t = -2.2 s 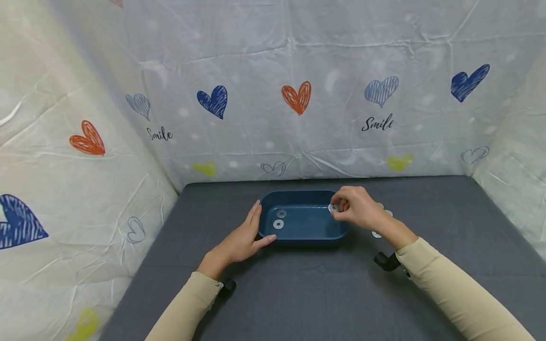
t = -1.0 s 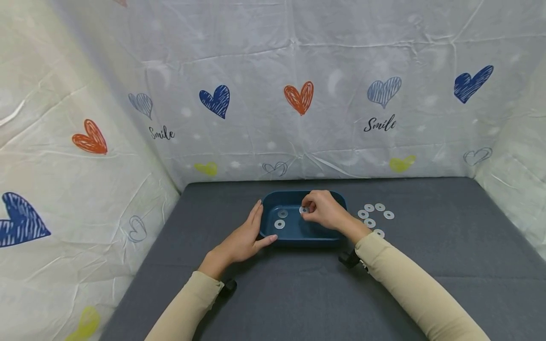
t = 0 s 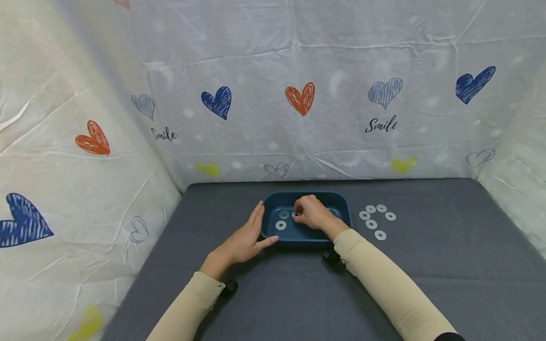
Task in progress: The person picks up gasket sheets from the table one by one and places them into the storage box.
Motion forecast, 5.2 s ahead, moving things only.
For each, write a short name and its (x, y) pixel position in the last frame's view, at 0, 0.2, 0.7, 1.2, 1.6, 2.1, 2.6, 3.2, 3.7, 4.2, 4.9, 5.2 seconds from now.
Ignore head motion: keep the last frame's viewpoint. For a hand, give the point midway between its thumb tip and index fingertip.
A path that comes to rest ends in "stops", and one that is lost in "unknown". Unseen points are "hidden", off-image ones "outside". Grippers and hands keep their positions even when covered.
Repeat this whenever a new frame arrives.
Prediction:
right hand: (276, 213) (276, 213) (276, 213) (283, 213) (291, 214) (301, 215) (320, 216) (343, 221) (354, 224) (359, 231) stops

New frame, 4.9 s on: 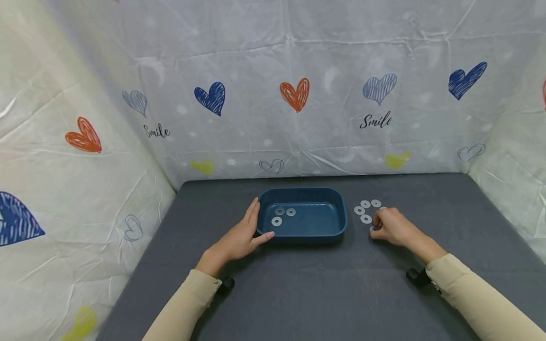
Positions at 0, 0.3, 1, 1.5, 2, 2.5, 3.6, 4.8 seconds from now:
round silver gasket washer: (374, 229) (374, 229) (377, 224) (372, 219) (357, 215) (337, 212) (298, 216) (289, 221)
right hand: (356, 229) (355, 227) (356, 222) (350, 218) (337, 216) (317, 213) (278, 215) (271, 218)

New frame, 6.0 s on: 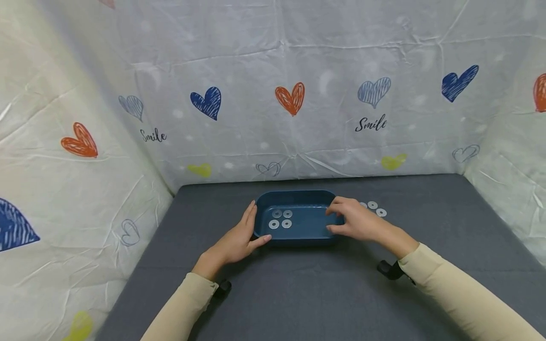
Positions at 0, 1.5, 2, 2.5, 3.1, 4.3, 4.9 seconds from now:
round silver gasket washer: (381, 212) (381, 212) (381, 212) (380, 214) (380, 215) (370, 214) (352, 212)
right hand: (308, 221) (358, 211) (359, 209) (361, 212) (360, 213) (348, 211) (332, 212)

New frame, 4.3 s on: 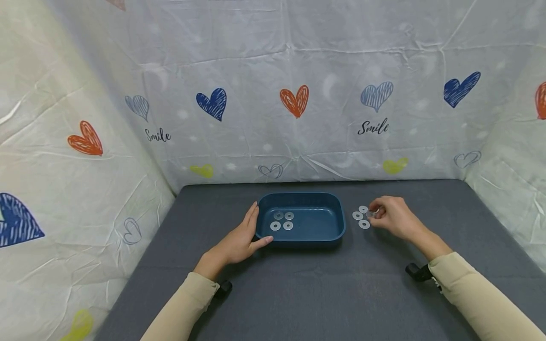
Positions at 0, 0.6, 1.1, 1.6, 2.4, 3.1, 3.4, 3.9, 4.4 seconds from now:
round silver gasket washer: (372, 216) (354, 214) (335, 214) (318, 213) (302, 217) stops
right hand: (350, 213) (334, 214) (316, 214) (299, 213) (282, 216) (282, 215) (287, 217) (304, 217) (326, 213)

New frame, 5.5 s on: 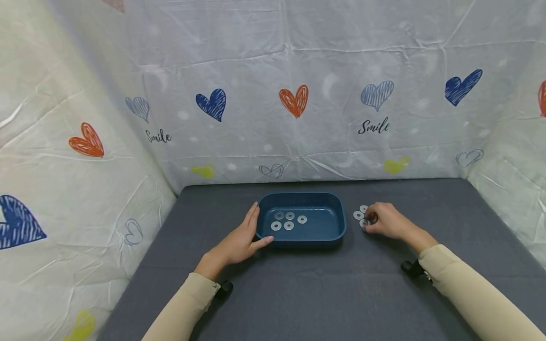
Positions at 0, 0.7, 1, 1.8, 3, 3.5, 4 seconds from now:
round silver gasket washer: (364, 224) (365, 224) (366, 223) (329, 201) (300, 215) (297, 217) (297, 224)
right hand: (344, 221) (345, 224) (345, 224) (310, 202) (283, 213) (278, 218) (278, 226)

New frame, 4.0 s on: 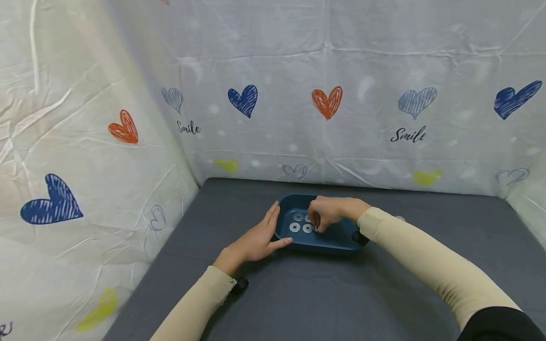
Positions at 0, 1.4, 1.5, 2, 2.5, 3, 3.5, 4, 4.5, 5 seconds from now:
round silver gasket washer: hidden hidden hidden (402, 218) (402, 218) (401, 218) (401, 218) (403, 218) (402, 217) (391, 218)
right hand: (298, 227) (340, 220) (348, 219) (372, 218) (380, 216) (379, 214) (379, 216) (380, 216) (379, 215) (369, 217)

